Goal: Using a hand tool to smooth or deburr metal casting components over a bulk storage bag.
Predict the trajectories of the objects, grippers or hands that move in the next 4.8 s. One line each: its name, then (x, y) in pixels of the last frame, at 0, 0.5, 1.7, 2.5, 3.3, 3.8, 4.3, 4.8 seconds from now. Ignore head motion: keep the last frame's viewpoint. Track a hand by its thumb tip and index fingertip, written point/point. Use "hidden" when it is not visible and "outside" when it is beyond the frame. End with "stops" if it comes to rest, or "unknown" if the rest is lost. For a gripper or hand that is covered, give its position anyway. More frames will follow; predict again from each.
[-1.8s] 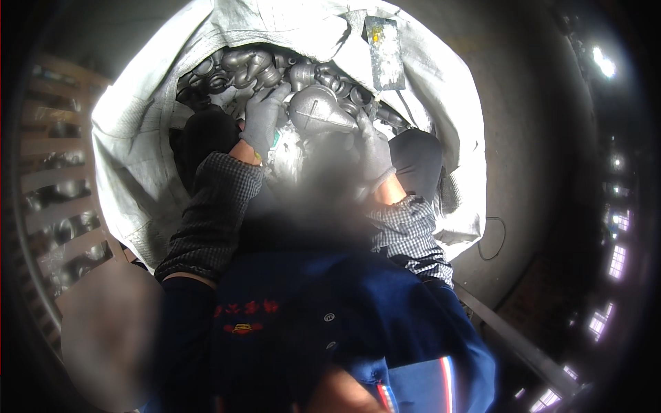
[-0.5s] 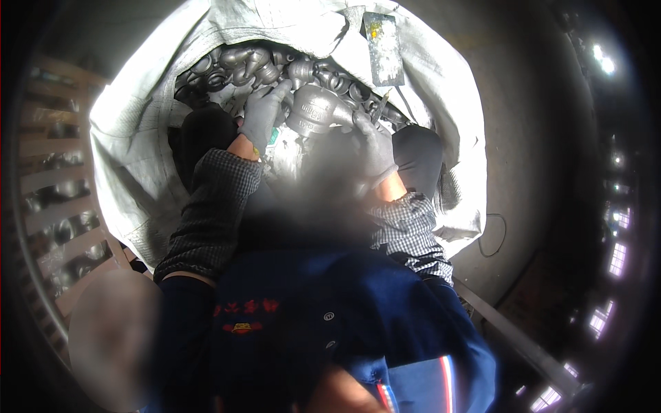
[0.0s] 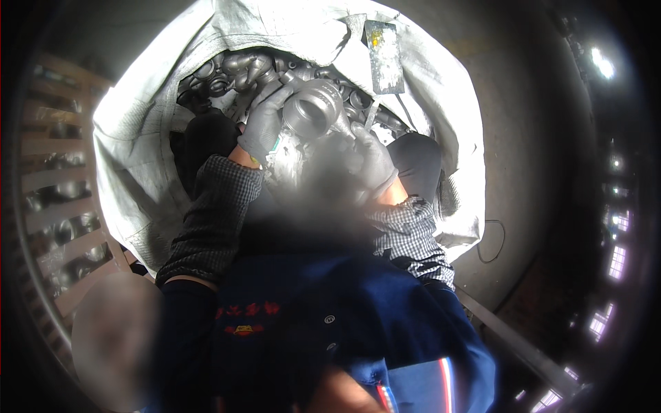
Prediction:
grey metal valve casting: hidden hidden hidden hidden (279, 77) (318, 97) (310, 112) (300, 101)
thin flat metal file: (372, 115) (365, 118) (339, 122) (340, 143) (341, 114) (367, 103) (335, 119) (362, 106)
left hand: (290, 85)/(299, 80) (297, 88)/(317, 83) unknown
right hand: (360, 129)/(342, 135) (353, 131)/(331, 137) (334, 144)/(323, 139) (333, 162)/(325, 161) (326, 135)/(313, 137) (340, 116)/(332, 106) (316, 142)/(311, 136) (330, 124)/(329, 110)

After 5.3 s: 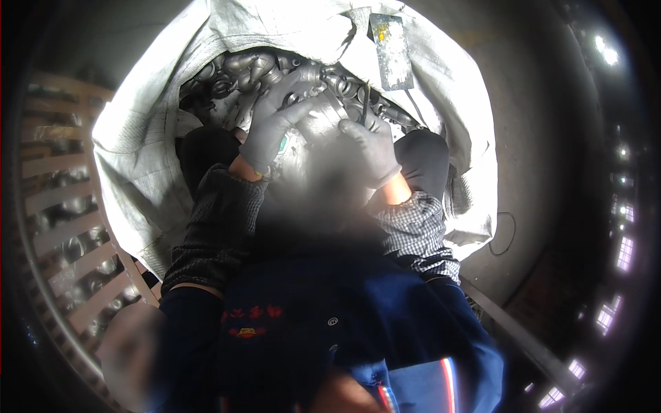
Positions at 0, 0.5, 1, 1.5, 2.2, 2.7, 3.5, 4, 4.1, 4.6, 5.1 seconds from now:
grey metal valve casting: (318, 112) (314, 107) (307, 103) (306, 103) (308, 105) (307, 106) (306, 106) (308, 105) stops
thin flat metal file: (366, 104) (358, 96) (335, 112) (338, 117) (338, 123) (344, 121) (339, 120) (342, 124) (341, 123) (341, 126) (336, 129)
left hand: (309, 105)/(309, 77) (318, 123)/(325, 94) (313, 122)/(318, 97) (310, 119)/(314, 97) (318, 124)/(307, 82) (315, 124)/(318, 99) (317, 127)/(314, 88) (313, 125)/(315, 96) (311, 123)/(315, 96) (304, 112)/(313, 99) (300, 108)/(314, 99)
right hand: (341, 125)/(337, 124) (364, 134)/(365, 104) (358, 149)/(345, 124) (366, 154)/(356, 129) (362, 145)/(349, 125) (367, 143)/(356, 123) (366, 142)/(354, 125) (365, 144)/(353, 125) (368, 144)/(355, 124) (365, 148)/(354, 128) (361, 155)/(349, 130)

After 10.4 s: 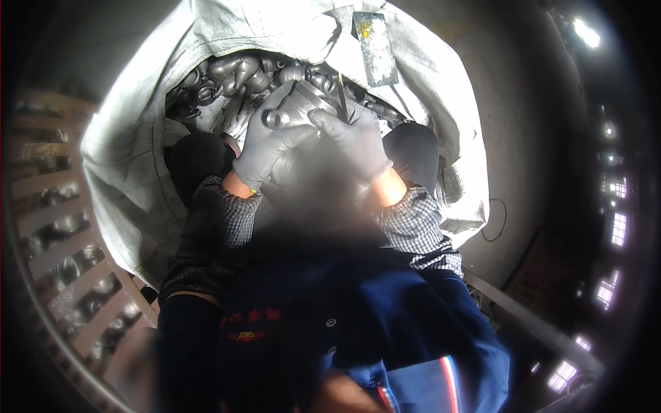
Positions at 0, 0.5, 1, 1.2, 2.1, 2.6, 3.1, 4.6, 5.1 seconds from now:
grey metal valve casting: (303, 107) (302, 108) (308, 111) (307, 111) (309, 113) (302, 110) (302, 106) (329, 139) (295, 101)
thin flat metal file: (342, 98) (342, 101) (345, 111) (346, 109) (356, 105) (331, 106) (364, 116) (387, 94) (330, 120)
left hand: (313, 132)/(300, 88) (307, 127)/(301, 89) (297, 119)/(304, 94) (302, 121)/(304, 92) (293, 110)/(302, 93) (278, 99)/(298, 90) (270, 89)/(290, 85) (315, 125)/(323, 127) (274, 106)/(283, 97)
right hand: (315, 117)/(319, 104) (314, 120)/(317, 100) (317, 140)/(322, 97) (316, 133)/(322, 99) (326, 118)/(325, 101) (346, 133)/(337, 115) (336, 137)/(329, 122) (366, 116)/(358, 111) (349, 152)/(343, 123)

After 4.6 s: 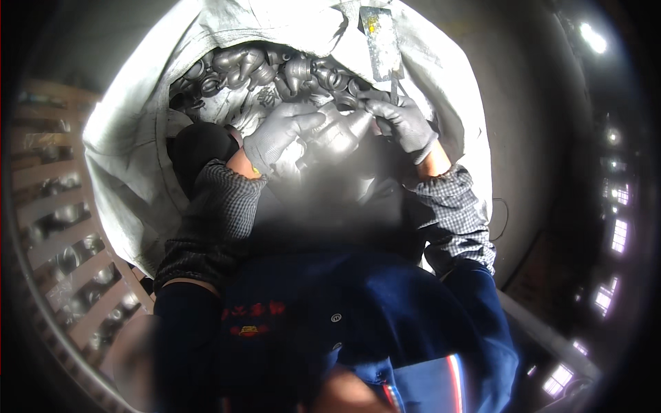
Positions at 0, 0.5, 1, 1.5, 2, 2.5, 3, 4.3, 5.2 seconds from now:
grey metal valve casting: (336, 132) (302, 94) (297, 93) (296, 91) (298, 91) (298, 91) (307, 89) (306, 97) (305, 96)
thin flat metal file: (395, 89) (337, 113) (320, 116) (319, 121) (333, 119) (325, 118) (349, 89) (331, 110) (334, 112)
left hand: (322, 118)/(330, 120) (280, 97)/(290, 89) (275, 98)/(283, 89) (273, 97)/(285, 89) (275, 97)/(287, 88) (281, 97)/(291, 86) (287, 99)/(296, 90) (281, 100)/(291, 90) (287, 100)/(297, 90)
right hand: (373, 110)/(365, 105) (355, 145)/(350, 116) (336, 146)/(324, 116) (334, 146)/(326, 122) (343, 132)/(334, 118) (345, 140)/(335, 123) (324, 113)/(348, 84) (357, 138)/(346, 114) (358, 138)/(348, 117)

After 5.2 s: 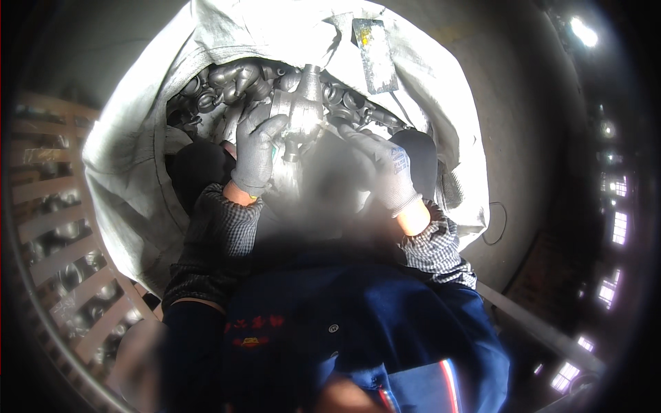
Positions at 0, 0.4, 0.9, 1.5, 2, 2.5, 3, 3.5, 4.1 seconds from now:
grey metal valve casting: (301, 113) (303, 113) (303, 113) (323, 132) (318, 101) (311, 97) (315, 98) (314, 97) (311, 105)
thin flat metal file: (329, 128) (328, 136) (342, 110) (360, 88) (377, 90) (367, 94) stops
left hand: (283, 117)/(293, 107) (284, 118)/(293, 109) (285, 127)/(297, 111) (299, 117)/(307, 113) (302, 103)/(289, 98) (308, 100)/(281, 84) (294, 95)/(279, 81) (289, 94)/(278, 78) (282, 96)/(285, 85)
right hand: (354, 153)/(344, 132) (353, 156)/(342, 136) (340, 153)/(352, 116) (345, 103)/(341, 110) (353, 99)/(351, 101) (342, 106)/(341, 105) (351, 107)/(348, 105) (353, 112)/(347, 109) (354, 113)/(350, 120)

